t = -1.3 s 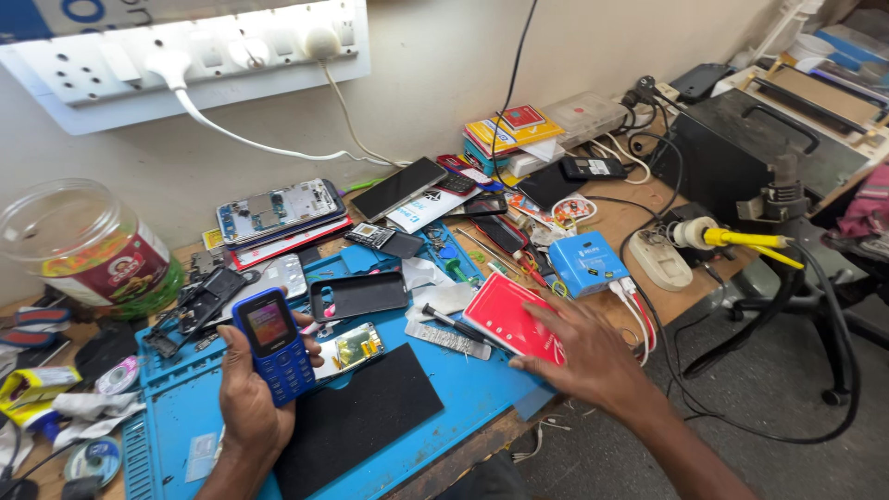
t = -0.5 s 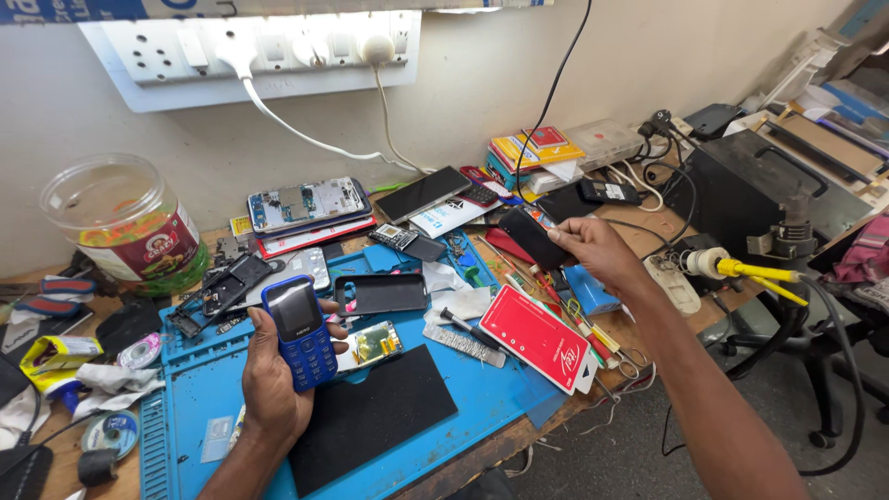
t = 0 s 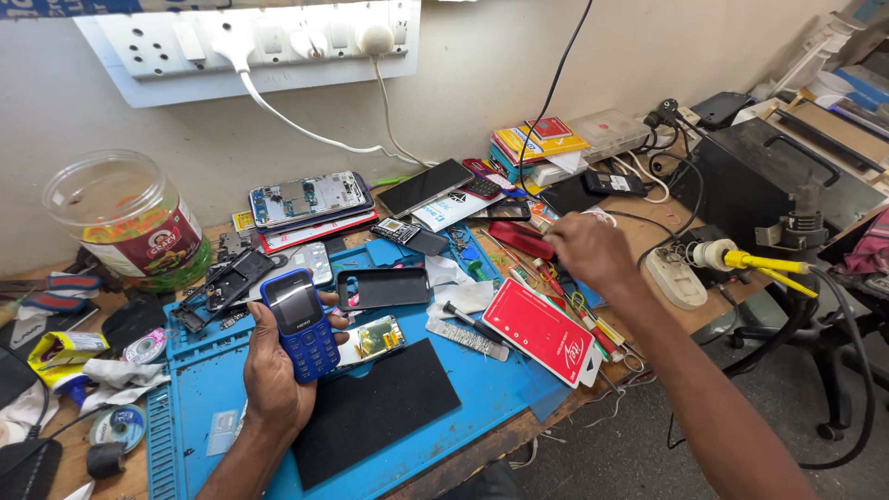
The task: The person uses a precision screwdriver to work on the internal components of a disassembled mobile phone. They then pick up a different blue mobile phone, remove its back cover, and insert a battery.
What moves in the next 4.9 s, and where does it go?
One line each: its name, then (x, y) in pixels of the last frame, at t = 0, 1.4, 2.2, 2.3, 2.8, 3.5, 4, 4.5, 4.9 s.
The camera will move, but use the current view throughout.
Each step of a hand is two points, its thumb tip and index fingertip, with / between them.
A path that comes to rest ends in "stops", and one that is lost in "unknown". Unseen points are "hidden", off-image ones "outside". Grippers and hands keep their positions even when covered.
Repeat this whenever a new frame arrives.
blue keypad phone: (300, 326) (299, 337) (300, 336) (302, 332) (323, 311) (337, 308) (346, 306) (355, 306) (351, 290)
blue phone back cover: hidden hidden (508, 182) (520, 181) (365, 271) (348, 299) (350, 303) (358, 296) (351, 283)
left hand: (250, 308)/(306, 282) (249, 317)/(304, 291) (252, 317)/(305, 292) (253, 313)/(304, 286) (307, 284)/(313, 267) (334, 290)/(321, 255) (303, 286)/(330, 270) (343, 309)/(322, 265) (337, 285)/(335, 271)
right hand: (547, 239)/(554, 239) (509, 195)/(508, 187) (533, 194)/(527, 171) (541, 194)/(538, 168) (406, 297)/(395, 281) (378, 317)/(380, 293) (369, 323)/(367, 301) (393, 283)/(379, 272) (395, 293)/(377, 284)

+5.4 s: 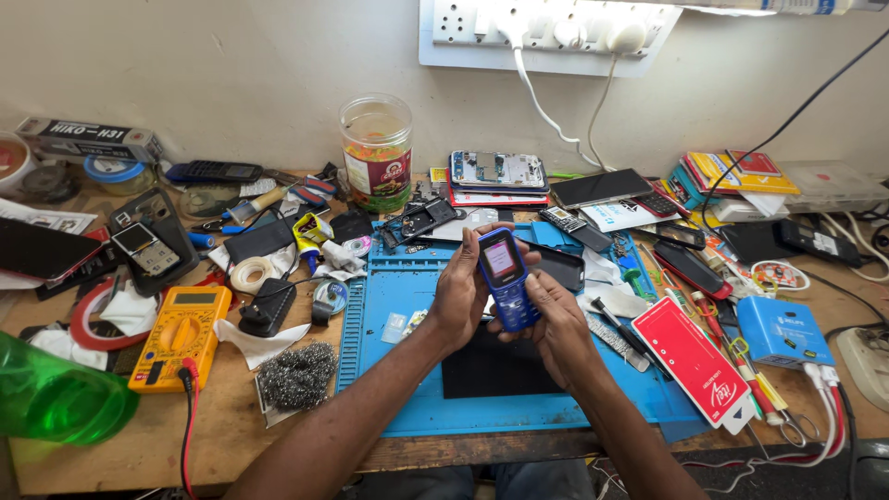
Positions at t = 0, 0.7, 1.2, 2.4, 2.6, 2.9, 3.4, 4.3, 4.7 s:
blue keypad phone: (507, 281) (498, 287) (527, 262) (491, 250) (490, 252) (494, 255) (501, 263) (461, 250) (460, 258)
red keypad phone: (660, 201) (660, 201) (660, 201) (660, 202) (670, 197) (724, 188) (657, 218) (687, 201) (552, 261)
left hand: (462, 232)/(507, 228) (462, 232)/(514, 234) (515, 270)/(525, 246) (478, 249)/(485, 234) (478, 250)/(486, 236) (481, 254)/(487, 239) (499, 266)/(476, 225) (478, 250)/(471, 234) (487, 261)/(481, 246)
right hand: (534, 279)/(506, 279) (514, 301)/(498, 288) (536, 284)/(523, 270) (640, 211)/(665, 196) (654, 204)/(674, 192) (762, 176)/(744, 193) (707, 232)/(683, 239) (726, 200)/(713, 218) (603, 273)/(583, 275)

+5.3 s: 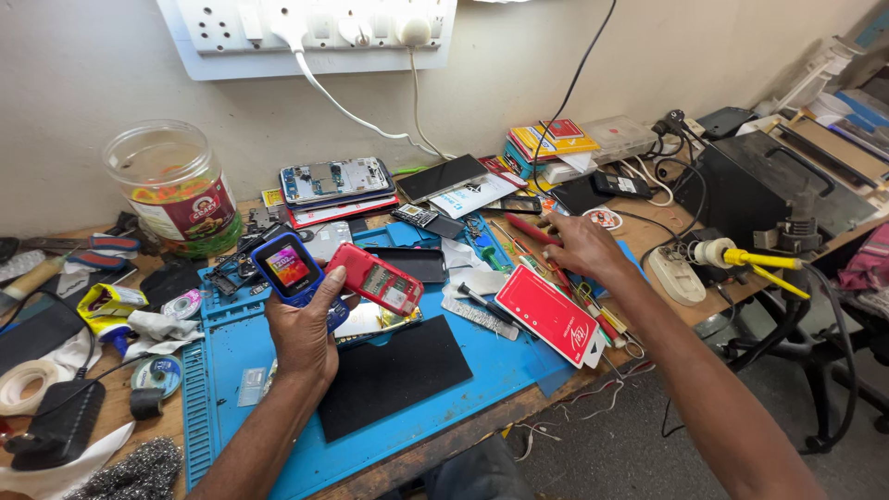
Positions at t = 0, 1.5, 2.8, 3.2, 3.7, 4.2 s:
blue keypad phone: (297, 279) (310, 279) (328, 280) (326, 280) (357, 285) (363, 287)
red keypad phone: (376, 279) (385, 284) (382, 286) (377, 284) (405, 291) (410, 278)
black phone back cover: (535, 226) (529, 230) (385, 286) (384, 292) (405, 310) (405, 282)
left hand: (336, 272)/(321, 264) (349, 277)/(336, 266) (366, 274)/(356, 264) (359, 272)/(356, 265) (394, 290)/(386, 278) (398, 296)/(387, 279)
right hand: (547, 250)/(547, 222) (547, 242)/(549, 240) (421, 297)/(417, 275) (421, 304)/(413, 290) (419, 283)/(411, 269) (423, 293)/(417, 272)

